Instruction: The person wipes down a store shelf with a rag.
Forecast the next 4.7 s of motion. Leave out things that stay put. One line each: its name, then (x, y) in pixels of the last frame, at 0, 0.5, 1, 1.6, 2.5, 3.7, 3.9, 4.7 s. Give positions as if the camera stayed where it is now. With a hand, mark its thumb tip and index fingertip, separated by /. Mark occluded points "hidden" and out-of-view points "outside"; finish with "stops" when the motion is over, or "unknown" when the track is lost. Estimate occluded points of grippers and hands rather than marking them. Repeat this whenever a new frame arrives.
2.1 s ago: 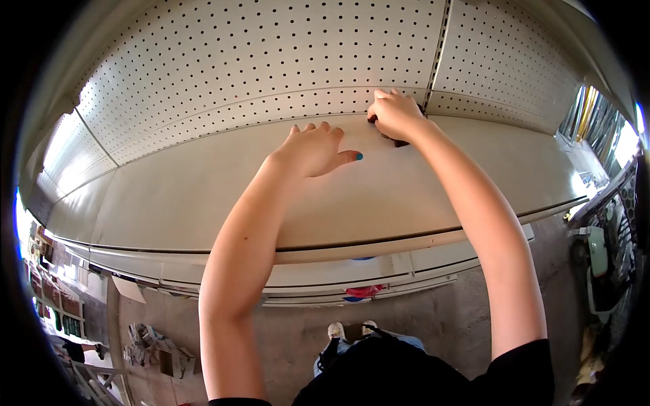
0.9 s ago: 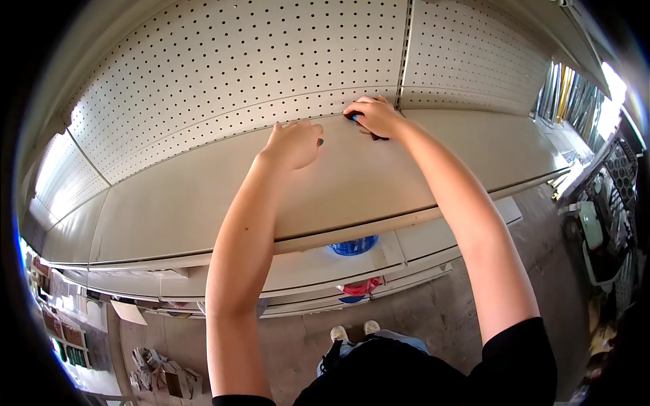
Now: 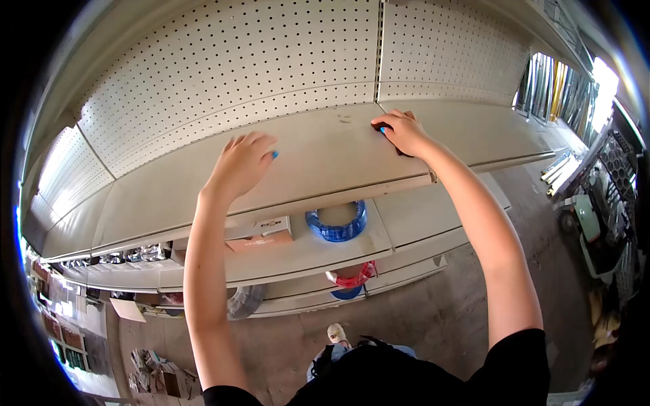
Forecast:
dark brown rag: (392, 137) (350, 152) (406, 153) (293, 184) (315, 186) (281, 191) (291, 180) (255, 190)
left hand: (270, 153)/(271, 141) (231, 181)/(230, 177) (233, 180)/(230, 179) (214, 183)/(207, 170) (218, 186)/(210, 170) (218, 191)/(214, 174) stops
right hand: (385, 130)/(375, 124) (328, 161)/(318, 152) (397, 151)/(391, 142) (248, 185)/(260, 184) (274, 182)/(283, 181) (275, 198)/(267, 193) (282, 182)/(275, 178) (253, 200)/(246, 197)

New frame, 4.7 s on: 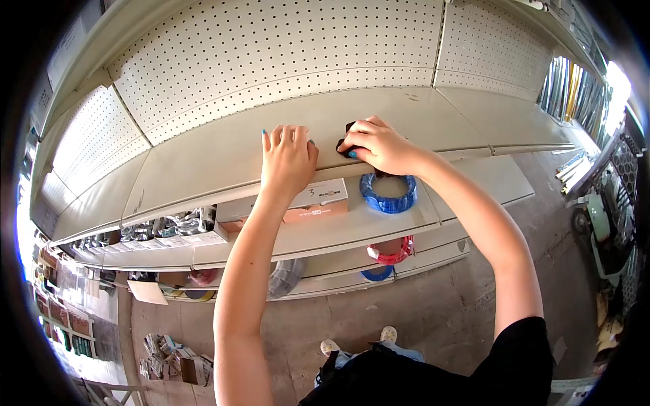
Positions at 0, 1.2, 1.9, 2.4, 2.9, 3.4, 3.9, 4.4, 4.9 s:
dark brown rag: (356, 145) (357, 144) (391, 121) (393, 108) (391, 110) (390, 98) (374, 106) (384, 101) (377, 108)
left hand: (307, 144)/(302, 131) (306, 143)/(299, 136) (311, 139)/(311, 124) (403, 131)/(401, 114) (387, 123)/(400, 106) (388, 106)/(397, 98) (369, 114)/(382, 107) (380, 105)/(391, 98) (371, 118)/(387, 108)
right hand: (354, 154)/(345, 151) (349, 154)/(343, 147) (371, 106)/(366, 101) (395, 81)/(395, 81) (414, 102)/(409, 98) (423, 98)/(413, 95) (418, 101)/(412, 103) stops

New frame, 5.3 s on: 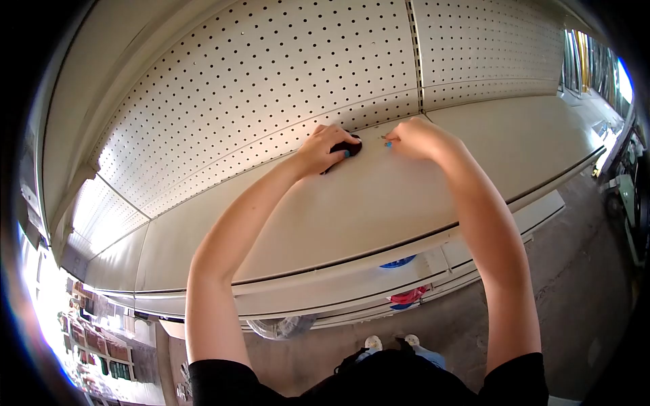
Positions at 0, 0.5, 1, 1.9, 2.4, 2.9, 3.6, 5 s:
dark brown rag: (343, 150) (322, 219) (329, 149) (302, 163) (299, 214) (295, 178) (297, 238) (283, 256)
left hand: (341, 157)/(355, 145) (309, 238)/(338, 227) (328, 155)/(339, 140) (300, 170)/(313, 156) (294, 232)/(313, 215) (289, 187)/(307, 170) (292, 258)/(316, 245) (282, 276)/(297, 269)
right hand: (398, 143)/(390, 140) (394, 145)/(390, 146) (398, 142)/(391, 142) (391, 161)/(359, 159) (394, 160)/(358, 160) (390, 158)/(360, 159) (389, 161)/(361, 160) (372, 145)/(351, 132)

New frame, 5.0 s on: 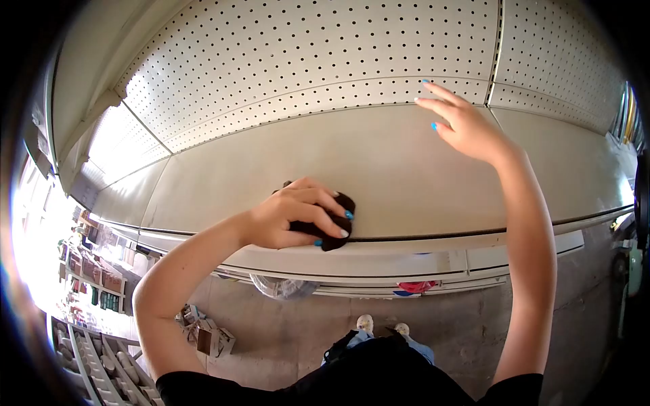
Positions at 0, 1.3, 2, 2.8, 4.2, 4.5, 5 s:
dark brown rag: (324, 219) (384, 139) (407, 178) (400, 223) (225, 233) (256, 241) (235, 234)
left hand: (316, 242)/(338, 238) (381, 146)/(398, 131) (399, 186)/(426, 173) (446, 235)/(450, 226) (252, 250)/(253, 233) (259, 248)/(254, 205) (216, 232)/(208, 194)
right hand: (441, 123)/(422, 104) (467, 75)/(465, 62) (471, 72)/(466, 63) (411, 131)/(402, 118) (288, 184)/(280, 171) (276, 190)/(272, 162) (236, 241)/(227, 225)

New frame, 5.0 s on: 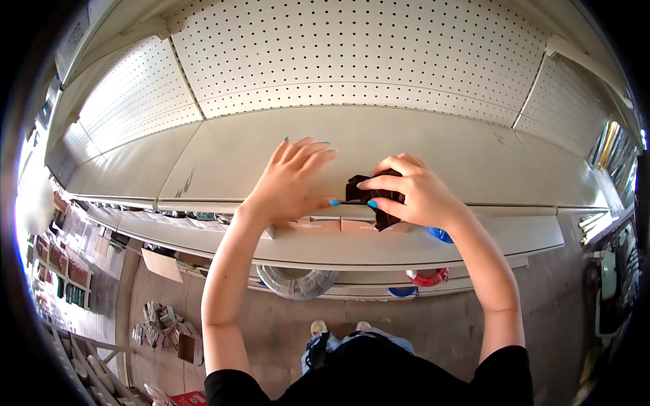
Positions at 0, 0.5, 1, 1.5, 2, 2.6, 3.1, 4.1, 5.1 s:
dark brown rag: (378, 196) (405, 144) (347, 181) (392, 147) (350, 163) (372, 147) (437, 122) (353, 130) (347, 119)
left hand: (325, 199)/(331, 152) (326, 197)/(333, 153) (289, 192)/(323, 137) (291, 190)/(313, 141) (298, 180)/(309, 144) (302, 173)/(308, 146) (305, 172)/(311, 146) (301, 167)/(310, 144) (297, 163)/(298, 140)
right hand: (377, 204)/(366, 187) (398, 143)/(403, 133) (349, 182)/(344, 172) (391, 147)/(391, 139) (350, 165)/(349, 158) (371, 148)/(370, 140) (435, 112)/(436, 108) (353, 123)/(348, 116) (346, 113)/(343, 112)

